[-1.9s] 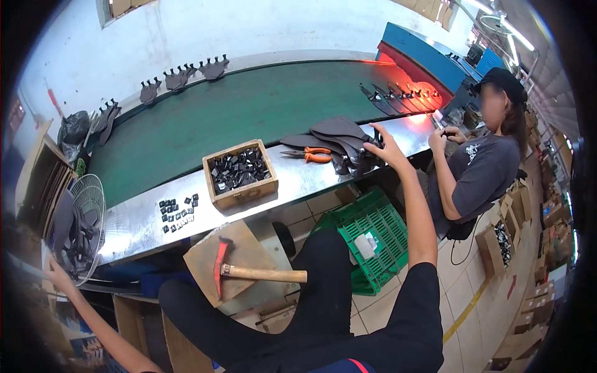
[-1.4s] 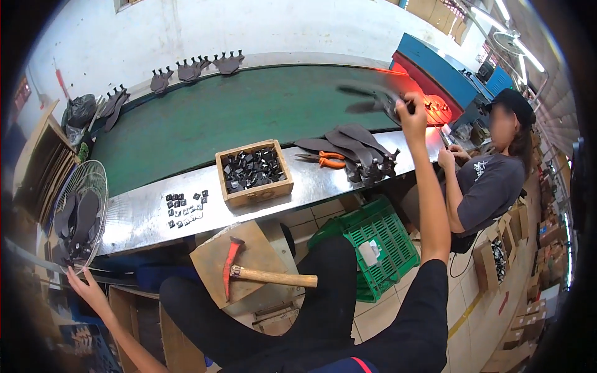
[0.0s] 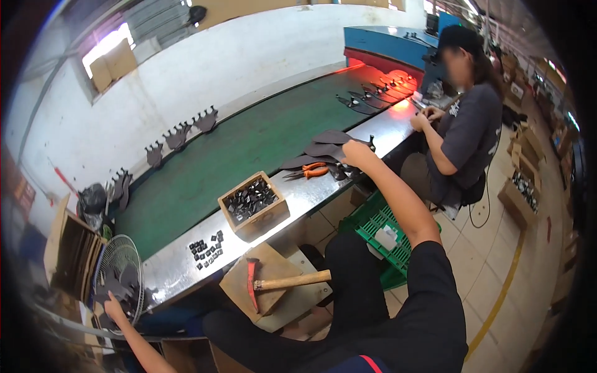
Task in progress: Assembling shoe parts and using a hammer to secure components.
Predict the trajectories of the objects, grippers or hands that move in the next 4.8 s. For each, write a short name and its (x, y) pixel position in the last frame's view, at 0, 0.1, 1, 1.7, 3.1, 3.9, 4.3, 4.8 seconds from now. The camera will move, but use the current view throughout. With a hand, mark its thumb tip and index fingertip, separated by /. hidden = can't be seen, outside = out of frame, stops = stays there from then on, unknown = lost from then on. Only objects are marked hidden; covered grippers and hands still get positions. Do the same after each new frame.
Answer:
red-headed hammer with wooden handle: (274, 283) (274, 283) (269, 280) (353, 253) (281, 246) (260, 252) (255, 259) (266, 248)
dark heeled shoe sole: (110, 289) (110, 289) (219, 337) (268, 299) (266, 298) (288, 294) stops
dark heeled shoe sole: (334, 139) (332, 138) (302, 175) stops
small black heel tip: hidden hidden hidden hidden (263, 267) (252, 265) stops
left hand: (108, 289)/(110, 303) (108, 285)/(106, 298) (174, 317)/(146, 303) (235, 256)/(222, 252) (238, 271)/(227, 263) (259, 273)/(251, 265) stops
right hand: (342, 158)/(348, 154) (339, 148)/(346, 145) (284, 292)/(286, 273) (340, 267)/(350, 277) (269, 270)/(266, 266) (255, 263)/(249, 255) (260, 266)/(252, 259) (269, 274)/(261, 254)

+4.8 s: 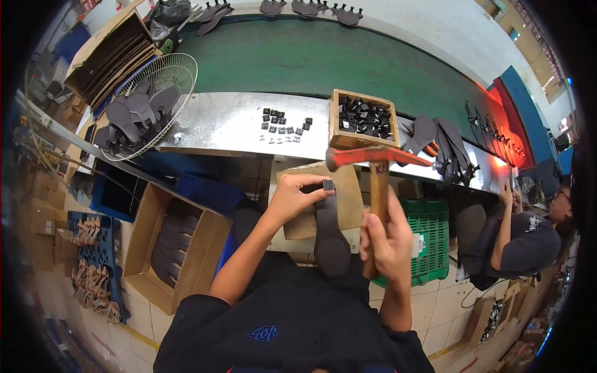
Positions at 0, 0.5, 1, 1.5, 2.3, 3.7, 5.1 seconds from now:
red-headed hammer with wooden handle: (379, 186) (352, 201) (370, 196) (396, 184) (338, 209) stops
dark heeled shoe sole: (329, 233) (331, 233) (331, 234) (337, 244) (344, 331) (335, 323) (429, 248)
small black heel tip: (328, 185) (326, 186) (324, 187) (336, 215) (365, 280) (360, 267) hidden
left hand: (328, 192)/(330, 180) (325, 194)/(330, 181) (324, 208)/(300, 151) (329, 230)/(333, 219) (360, 291)/(364, 308) (359, 279)/(361, 296) (384, 213)/(396, 177)
right hand: (367, 217)/(370, 188) (356, 230)/(365, 198) (367, 233)/(377, 201) (384, 208)/(391, 180) (391, 271)/(352, 281) (384, 264)/(339, 250) (509, 161)/(517, 151)

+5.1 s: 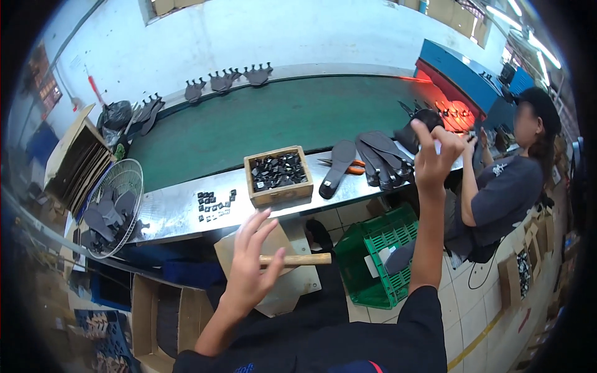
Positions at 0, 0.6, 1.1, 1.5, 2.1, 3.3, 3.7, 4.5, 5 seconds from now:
red-headed hammer with wooden handle: (289, 260) (298, 257) (399, 260) (359, 244) (297, 218) (259, 233) (278, 222) (285, 231) (268, 235)
dark heeled shoe sole: (418, 131) (246, 278) (258, 272) (258, 272) (258, 272) (266, 281) (263, 281) (264, 280) (268, 313)
small black heel tip: hidden hidden hidden hidden (256, 238) hidden (249, 238) (248, 238) (266, 279)
left hand: (283, 252)/(274, 221) (239, 266)/(223, 238) (215, 199)/(212, 192) (209, 193)/(209, 193) (251, 246)/(254, 243) (251, 244)/(248, 233) (250, 243)/(249, 234) (257, 252)/(220, 218) (265, 290)/(266, 285)
right hand: (417, 140)/(413, 126) (300, 272)/(303, 254) (377, 258)/(374, 268) (336, 243)/(335, 253) (264, 239)/(264, 234) (261, 240)/(252, 230) (269, 245)/(263, 226) (268, 261)/(258, 232) (284, 252)/(267, 231)

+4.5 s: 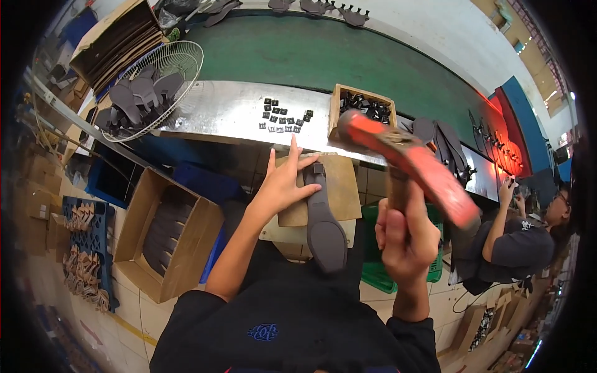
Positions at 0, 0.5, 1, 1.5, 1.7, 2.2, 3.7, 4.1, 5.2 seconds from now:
red-headed hammer with wooden handle: (401, 182) (354, 175) (340, 200) (340, 200) (340, 200) (340, 200) (423, 225) (406, 168) (346, 152)
dark heeled shoe sole: (423, 131) (423, 131) (423, 131) (423, 131) (423, 131) (429, 137) (369, 206) (369, 206) (329, 218)
dark heeled shoe sole: (323, 222) (329, 264) (341, 295) (345, 288) (282, 227) (141, 83) (149, 81) stops
small black heel tip: (318, 169) (342, 223) (356, 253) (358, 246) (224, 135) hidden hidden hidden hidden
small black heel tip: hidden hidden hidden hidden hidden hidden hidden (366, 160) (325, 163)
left hand: (320, 188)/(294, 134) (337, 236)/(336, 230) (355, 268)/(360, 285) (354, 259)/(359, 278) (233, 147)/(252, 157) (146, 97)/(121, 92) (311, 112)/(306, 108) (357, 161)/(353, 156) (326, 179)/(320, 166)
right hand: (367, 206)/(378, 170) (361, 200)/(359, 171) (376, 245)/(336, 253) (385, 238)/(346, 242) (406, 183)/(401, 173) (423, 143)/(426, 143) (402, 221)/(396, 221) (379, 173)/(375, 163) (334, 170)/(334, 160)

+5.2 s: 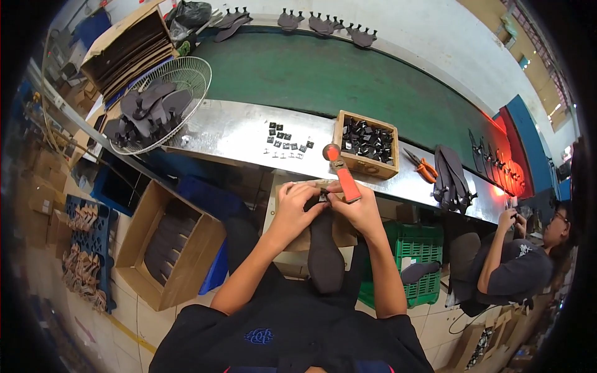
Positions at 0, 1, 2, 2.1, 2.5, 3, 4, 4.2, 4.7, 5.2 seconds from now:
red-headed hammer with wooden handle: (343, 184) (361, 216) (355, 218) (355, 217) (364, 220) (366, 224) (334, 232) stops
dark heeled shoe sole: (324, 247) (323, 250) (322, 249) (322, 248) (322, 248) (323, 252) (315, 328) (310, 354) (316, 355) (159, 108)
small black heel tip: (324, 192) (326, 199) (326, 202) (325, 202) (323, 202) (324, 202) (338, 293) (350, 331) (358, 332) hidden
left hand: (325, 207)/(319, 194) (327, 207)/(329, 198) (326, 209)/(326, 199) (324, 208)/(326, 197) (321, 216)/(319, 184) (323, 224)/(306, 168) (330, 309)/(338, 319) (333, 339)/(333, 356) (339, 343)/(338, 354) (124, 129)/(133, 120)
right hand: (332, 199)/(332, 189) (357, 236)/(360, 207) (353, 224)/(352, 209) (353, 223)/(351, 208) (361, 232)/(366, 212) (358, 247)/(368, 222) (340, 303)/(330, 285) (351, 336)/(340, 323) (356, 337)/(348, 321) (467, 202)/(472, 204)

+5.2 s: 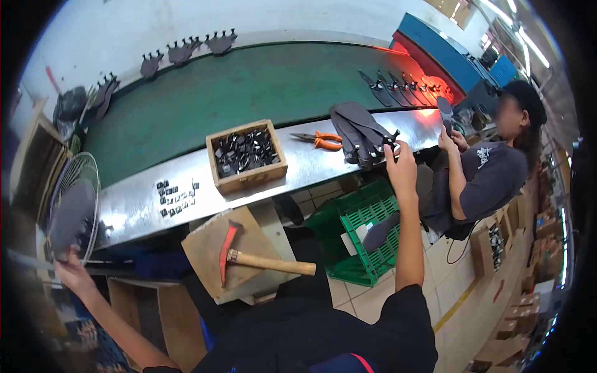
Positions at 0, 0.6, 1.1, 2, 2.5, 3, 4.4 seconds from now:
red-headed hammer with wooden handle: (252, 261) (252, 261) (246, 255) (360, 233) (297, 223) (263, 197) (242, 232)
dark heeled shoe sole: (368, 124) (377, 94) (158, 313) (216, 285) (216, 285) (222, 283) (224, 295)
small black heel tip: hidden hidden hidden hidden (254, 252) (235, 218) (219, 228)
left hand: (59, 250)/(62, 238) (115, 205)/(87, 181) (181, 290)/(142, 260) (195, 182)/(192, 180) (244, 262)/(252, 260) (227, 219)/(220, 210) (225, 238)/(218, 220)
right hand: (386, 148)/(394, 146) (391, 84)/(394, 98) (249, 273)/(253, 230) (344, 238)/(343, 248) (264, 255)/(255, 241) (243, 226)/(240, 213) (253, 259)/(240, 232)

